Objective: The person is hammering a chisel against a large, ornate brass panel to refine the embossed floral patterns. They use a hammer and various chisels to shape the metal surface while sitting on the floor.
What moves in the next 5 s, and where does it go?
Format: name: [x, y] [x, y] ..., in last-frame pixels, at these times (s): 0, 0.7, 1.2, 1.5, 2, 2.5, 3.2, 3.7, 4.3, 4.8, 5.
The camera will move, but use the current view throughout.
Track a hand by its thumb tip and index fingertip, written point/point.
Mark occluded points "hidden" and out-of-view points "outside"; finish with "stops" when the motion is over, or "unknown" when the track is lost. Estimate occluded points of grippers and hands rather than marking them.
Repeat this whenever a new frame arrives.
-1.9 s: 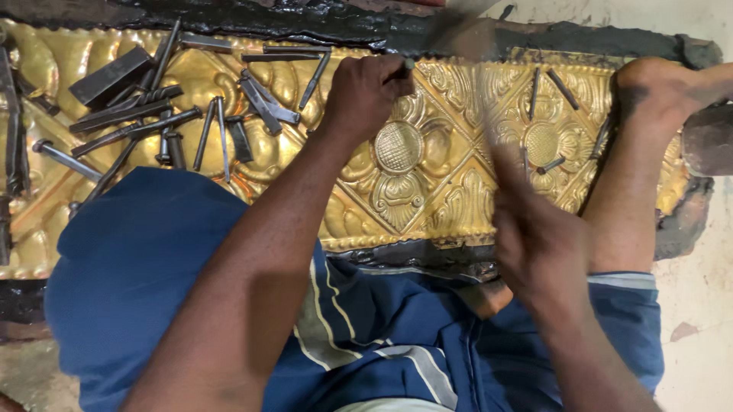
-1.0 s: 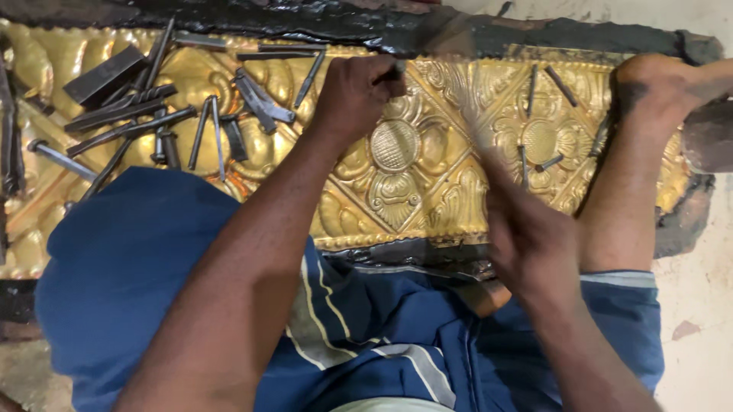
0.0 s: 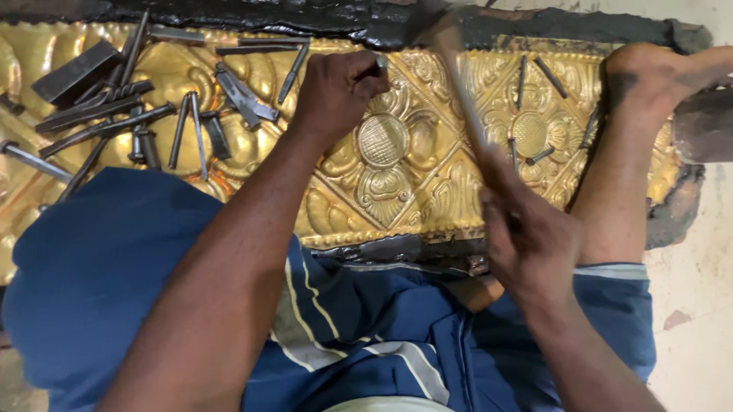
small cross-peen hammer with long light wooden handle: [465, 103] [524, 105] [493, 104] [488, 106] [441, 124] [528, 160] [490, 134] [547, 124] [539, 122] [543, 113] [463, 124]
slim steel chisel: [376, 68] [380, 64] [376, 64] [371, 65] [365, 73] [365, 33] [398, 74] [401, 74] [398, 73] [394, 67] [385, 71]
left hand: [384, 74]/[384, 74] [381, 83]/[376, 80] [384, 76]/[371, 79] [373, 78]/[370, 75] [376, 81]/[372, 81] [370, 56]/[363, 34] [409, 88]/[400, 80] [400, 92]/[398, 77] [399, 84]/[396, 65] [393, 82]/[393, 70] [392, 77]/[391, 74]
right hand: [489, 196]/[502, 152] [510, 187]/[541, 147] [500, 189]/[515, 152] [495, 191]/[509, 155] [468, 206]/[479, 169] [502, 216]/[535, 184] [488, 219]/[508, 182] [521, 209]/[559, 170] [517, 201]/[545, 166] [523, 192]/[551, 158] [478, 205]/[497, 167]

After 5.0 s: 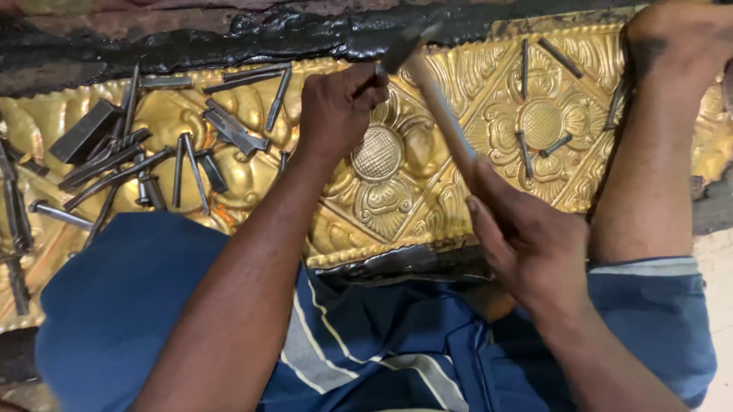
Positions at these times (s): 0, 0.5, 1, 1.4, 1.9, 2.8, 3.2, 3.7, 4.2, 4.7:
small cross-peen hammer with long light wooden handle: [447, 124] [446, 118] [545, 97] [446, 116] [445, 117] [359, 279] [358, 277] [368, 275] [384, 264] [390, 278]
slim steel chisel: [376, 76] [377, 78] [383, 69] [364, 72] [371, 72] outside [255, 54] [262, 179] stops
left hand: [386, 80]/[385, 77] [385, 85]/[384, 74] [386, 86]/[381, 72] [377, 82]/[375, 74] [379, 80]/[376, 70] [272, 7]/outside [263, 66]/[245, 42] [0, 29]/outside [116, 123]/[85, 106] unknown
right hand: [473, 208]/[488, 165] [477, 212]/[484, 165] [522, 192]/[548, 150] [476, 198]/[485, 155] [471, 201]/[479, 157] [403, 327]/[391, 293] [401, 323]/[383, 283] [402, 316]/[385, 279] [437, 311]/[434, 278] [678, 196]/[680, 194]

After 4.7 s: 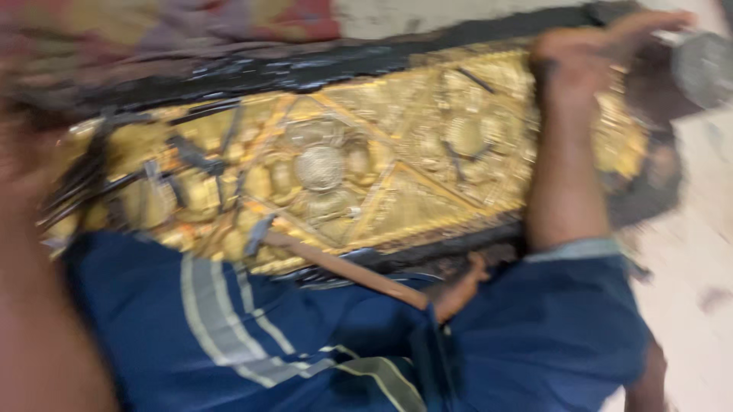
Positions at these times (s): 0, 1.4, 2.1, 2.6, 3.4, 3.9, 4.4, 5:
ball-peen hammer with dark wooden handle: hidden [361, 104] [380, 26] [354, 77] [368, 101] [449, 30] [432, 58] [420, 84]
broad flat steel chisel: hidden [266, 84] [266, 85] [269, 87] [287, 94] [295, 76] [299, 83] [270, 39]
right hand: [574, 164]/[580, 164] [380, 147]/[386, 117] [376, 106]/[380, 89] [388, 133]/[386, 112] [397, 150]/[403, 138] [418, 121]/[418, 107] [406, 119]/[412, 104] [412, 149]/[427, 138]

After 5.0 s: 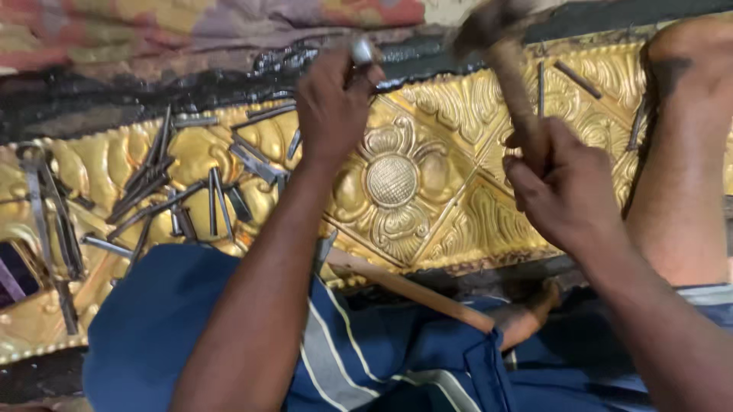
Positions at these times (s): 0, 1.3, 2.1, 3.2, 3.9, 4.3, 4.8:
ball-peen hammer with dark wooden handle: [518, 97] hidden [530, 75] [600, 30] [471, 88] [466, 115] [581, 58]
broad flat steel chisel: [359, 59] [357, 86] [342, 86] [350, 101] [364, 98] [367, 120] [374, 105]
left hand: [372, 78]/[360, 72] [361, 105]/[357, 85] [353, 104]/[350, 73] [362, 117]/[356, 97] [366, 115]/[356, 94] [369, 125]/[362, 107] [371, 119]/[368, 100]
right hand: [501, 172]/[520, 160] [497, 118]/[513, 94] [494, 144]/[513, 125] [531, 138]/[531, 124] [485, 156]/[495, 140] [485, 171]/[496, 151] [515, 159]/[531, 130]

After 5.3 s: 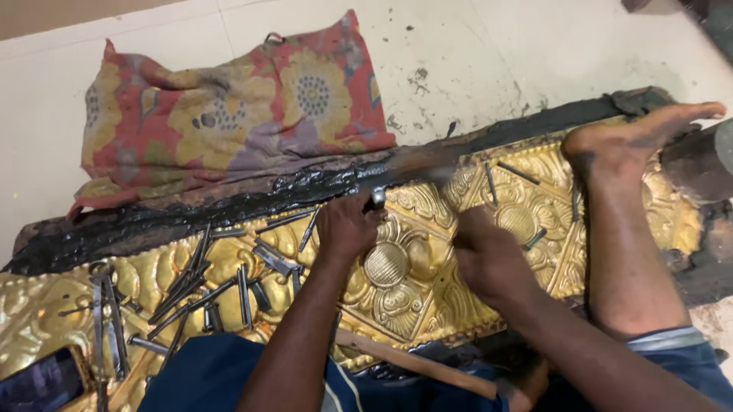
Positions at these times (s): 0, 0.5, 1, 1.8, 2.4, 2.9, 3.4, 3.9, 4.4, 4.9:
small cross-peen hammer with long light wooden handle: [410, 364] [410, 364] [410, 364] [410, 364] [410, 364] [410, 364] [410, 364] [410, 364] [410, 364] [413, 347]
ball-peen hammer with dark wooden handle: [458, 200] [438, 213] [463, 190] [432, 194] [452, 135] [419, 203] [489, 198] [544, 200] [552, 209] [552, 209]
broad flat steel chisel: [374, 199] [365, 194] [361, 191] [355, 193] [359, 183] [363, 191] [361, 179] [303, 209] [240, 268] [231, 263]
left hand: [382, 212]/[374, 203] [378, 201]/[368, 190] [366, 202]/[360, 189] [361, 204]/[355, 191] [370, 202]/[364, 186] [371, 196]/[363, 182] [374, 191]/[360, 180] [315, 215]/[294, 205] [244, 271]/[217, 259] [297, 264]/[280, 242]
right hand: [473, 236]/[477, 225] [458, 253]/[466, 238] [442, 215]/[443, 203] [453, 223]/[454, 211] [452, 207]/[458, 184] [447, 226]/[448, 208] [482, 239]/[492, 225] [554, 227]/[562, 204] [505, 307]/[512, 279] [463, 336]/[461, 316]

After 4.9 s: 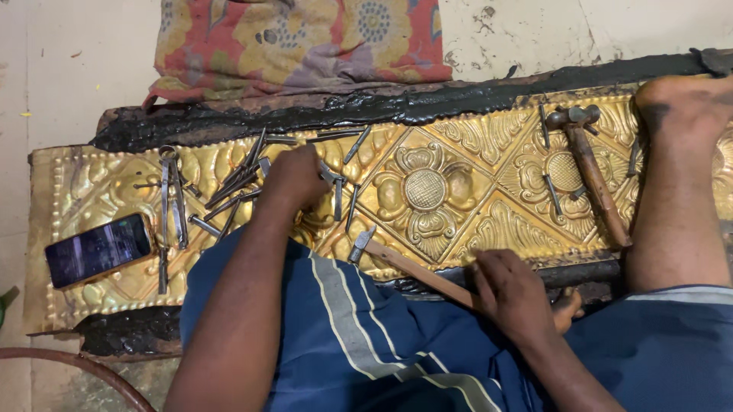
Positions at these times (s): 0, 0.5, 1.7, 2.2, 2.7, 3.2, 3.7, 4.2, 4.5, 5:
small cross-peen hammer with long light wooden handle: [426, 276] [425, 265] [440, 273] [528, 219] [494, 140] [507, 93] [563, 94] [568, 115] [531, 109] [506, 153]
steel punch with round head: hidden hidden [318, 121] [398, 126] [399, 126] [397, 123] [401, 128] [402, 131] [400, 129] [406, 132]
left hand: [328, 187]/[315, 166] [309, 157]/[320, 142] [319, 127]/[320, 103] [401, 133]/[403, 124] [400, 132]/[402, 127] [398, 131]/[400, 126] [401, 133]/[402, 128] stops
right hand: [475, 271]/[477, 252] [437, 288]/[440, 263] [456, 299]/[457, 276] [499, 260]/[507, 246] [493, 186]/[507, 156] [499, 150]/[507, 141] [536, 170]/[534, 177] [495, 166]/[520, 122] [492, 191]/[496, 157] [475, 195]/[484, 160]

